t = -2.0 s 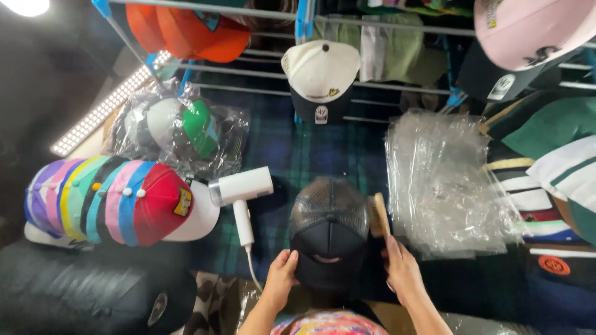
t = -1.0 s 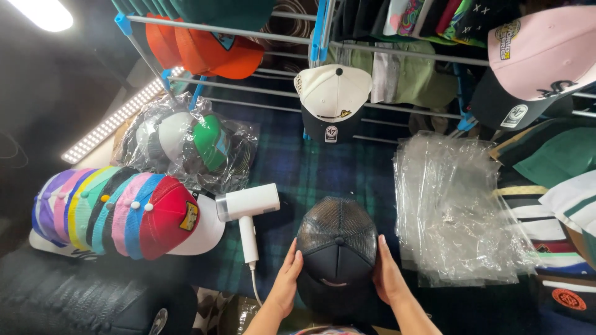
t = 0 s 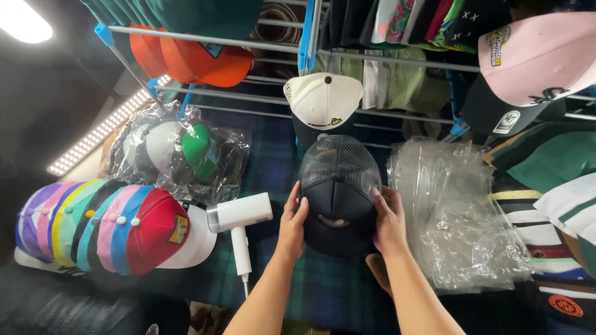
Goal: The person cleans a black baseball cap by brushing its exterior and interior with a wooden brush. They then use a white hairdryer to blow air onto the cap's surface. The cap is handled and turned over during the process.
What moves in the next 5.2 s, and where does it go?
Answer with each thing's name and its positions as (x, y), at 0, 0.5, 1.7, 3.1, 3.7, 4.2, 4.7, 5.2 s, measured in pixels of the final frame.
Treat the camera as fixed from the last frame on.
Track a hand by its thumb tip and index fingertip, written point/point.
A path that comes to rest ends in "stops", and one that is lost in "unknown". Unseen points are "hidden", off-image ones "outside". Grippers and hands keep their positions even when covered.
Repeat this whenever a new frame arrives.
black mesh baseball cap: (339, 195) (324, 294) (344, 287) (338, 298) (331, 298) (329, 296) (336, 303) (343, 288)
wooden brush: (376, 270) (376, 270) (305, 303) (317, 271) (352, 259) (343, 258) (322, 269) (311, 303)
left hand: (304, 198)/(298, 183) (288, 328)/(287, 313) (306, 315)/(307, 307) (311, 317)/(307, 311) (308, 316)/(302, 314) (308, 315)/(302, 311) (310, 321)/(306, 313) (312, 318)/(307, 313)
right hand: (376, 190)/(379, 187) (372, 284)/(359, 277) (323, 318)/(329, 326) (330, 289)/(336, 299) (355, 281)/(353, 293) (347, 280)/(344, 289) (333, 288)/(339, 302) (330, 317)/(337, 324)

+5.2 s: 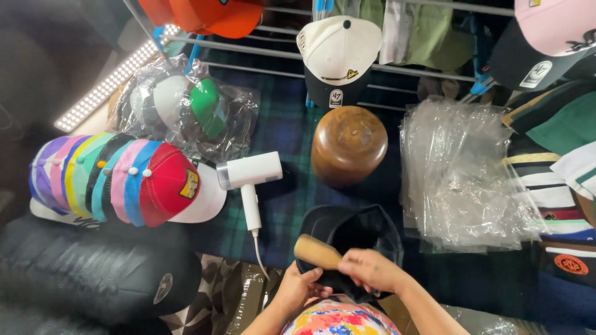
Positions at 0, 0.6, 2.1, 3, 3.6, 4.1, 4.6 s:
wooden brush: (321, 254) (339, 222) (313, 248) (345, 218) (355, 208) (351, 205) (341, 220)
right hand: (340, 267)/(346, 273) (350, 240)/(355, 252) (330, 261)/(340, 270) (354, 237)/(354, 249) (357, 228)/(362, 245) (355, 225)/(357, 241) (351, 240)/(355, 250)

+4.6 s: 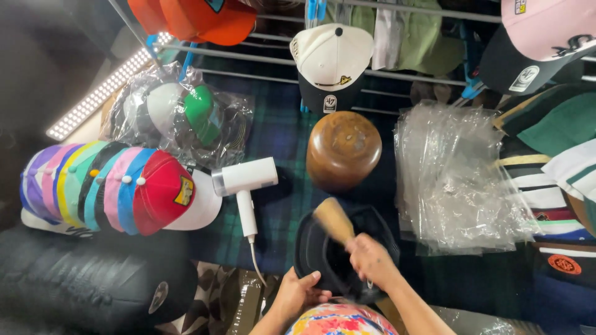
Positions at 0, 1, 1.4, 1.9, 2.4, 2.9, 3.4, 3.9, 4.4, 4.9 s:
black mesh baseball cap: (343, 254) (333, 228) (308, 223) (317, 224) (318, 221) (321, 222) (322, 221) (326, 225) (321, 227) (327, 230)
wooden brush: (337, 224) (368, 234) (360, 246) (373, 233) (362, 255) (346, 280) (342, 275) (350, 255) (366, 250) (389, 236)
left hand: (319, 273)/(314, 270) (298, 233)/(289, 229) (308, 251)/(311, 252) (313, 253)/(299, 253) (311, 248)/(315, 247) (311, 249)/(315, 246) (312, 250)/(316, 249) (317, 253)/(320, 252) stops
right hand: (348, 244)/(352, 255) (382, 255)/(380, 265) (371, 268)/(375, 279) (380, 251)/(375, 262) (374, 273)/(377, 286) (362, 296)/(366, 304) (359, 292)/(366, 302) (364, 275)/(371, 285) (378, 273)/(382, 285) (391, 258)/(392, 276)

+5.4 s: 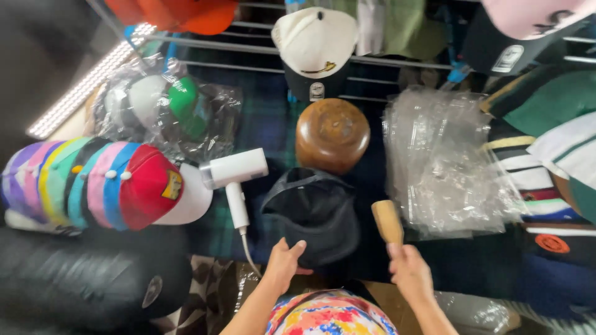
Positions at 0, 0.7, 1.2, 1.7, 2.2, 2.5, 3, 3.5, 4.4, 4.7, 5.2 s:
black mesh baseball cap: (312, 215) (323, 224) (322, 221) (324, 221) (323, 220) (313, 218) (311, 213) (318, 219) (327, 228) (326, 227) (322, 227)
wooden brush: (389, 224) (339, 220) (335, 230) (335, 234) (319, 226) (334, 237) (351, 240) (381, 230) (319, 225) (310, 236) (332, 220)
left hand: (302, 240)/(299, 240) (312, 255)/(314, 249) (311, 253)/(313, 250) (310, 252)/(312, 250) (311, 251)/(311, 252) (305, 248)/(300, 245) (302, 239)/(304, 239) (304, 243)/(304, 238) (309, 259)/(311, 258) (311, 259)/(310, 259) (305, 255)/(309, 251)
right hand: (393, 245)/(391, 260) (349, 235)/(348, 223) (348, 240)/(343, 231) (351, 247)/(337, 230) (335, 242)/(335, 223) (352, 261)/(351, 259) (365, 263)/(367, 267) (391, 252)/(389, 253) (335, 235)/(329, 232) (326, 245)/(320, 243) (347, 233)/(341, 225)

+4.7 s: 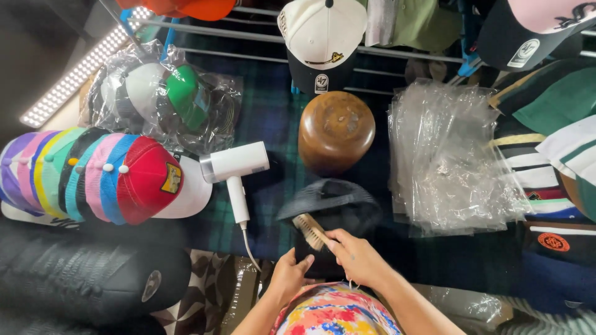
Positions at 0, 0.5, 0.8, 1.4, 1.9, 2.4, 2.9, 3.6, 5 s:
black mesh baseball cap: (329, 223) (325, 223) (314, 223) (313, 224) (323, 220) (324, 222) (328, 224) (328, 226) (318, 216)
wooden brush: (313, 233) (336, 216) (331, 209) (313, 214) (324, 220) (334, 226) (351, 218) (358, 214) (353, 214)
left hand: (313, 255)/(313, 255) (307, 252)/(311, 247) (303, 246)/(291, 242) (300, 240)/(286, 229) (298, 239)/(283, 228) (298, 246)/(290, 247) (300, 250)/(294, 244) (298, 247)/(292, 246) (283, 203)/(278, 194)
right hand: (329, 242)/(323, 240) (351, 231)/(344, 222) (345, 229)/(342, 210) (328, 226)/(336, 224) (340, 239)/(345, 240) (347, 243)/(357, 246) (363, 235)/(373, 240) (370, 228)/(376, 232) (363, 231)/(369, 236)

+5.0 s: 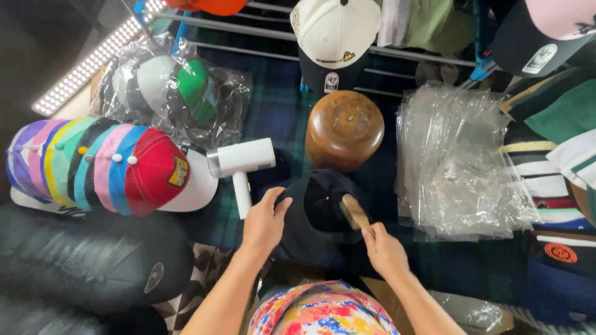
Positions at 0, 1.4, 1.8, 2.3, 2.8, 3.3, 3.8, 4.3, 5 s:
black mesh baseball cap: (321, 214) (315, 209) (318, 216) (314, 213) (315, 212) (318, 213) (316, 222) (312, 206) (326, 211)
wooden brush: (356, 213) (323, 249) (357, 218) (338, 235) (320, 243) (333, 225) (351, 220) (338, 242) (308, 270)
left hand: (288, 200)/(283, 190) (288, 231)/(279, 227) (289, 235)/(273, 222) (284, 231)/(268, 219) (286, 228)/(271, 214) (292, 240)/(285, 238) (285, 232)/(276, 226) (299, 191)/(286, 179) (315, 190)/(317, 185)
right hand: (365, 231)/(371, 236) (335, 267)/(341, 271) (361, 233)/(366, 247) (351, 261)/(352, 253) (332, 260)/(341, 261) (341, 249)/(343, 247) (358, 241)/(366, 249) (354, 256)/(365, 264) (323, 279)/(329, 279)

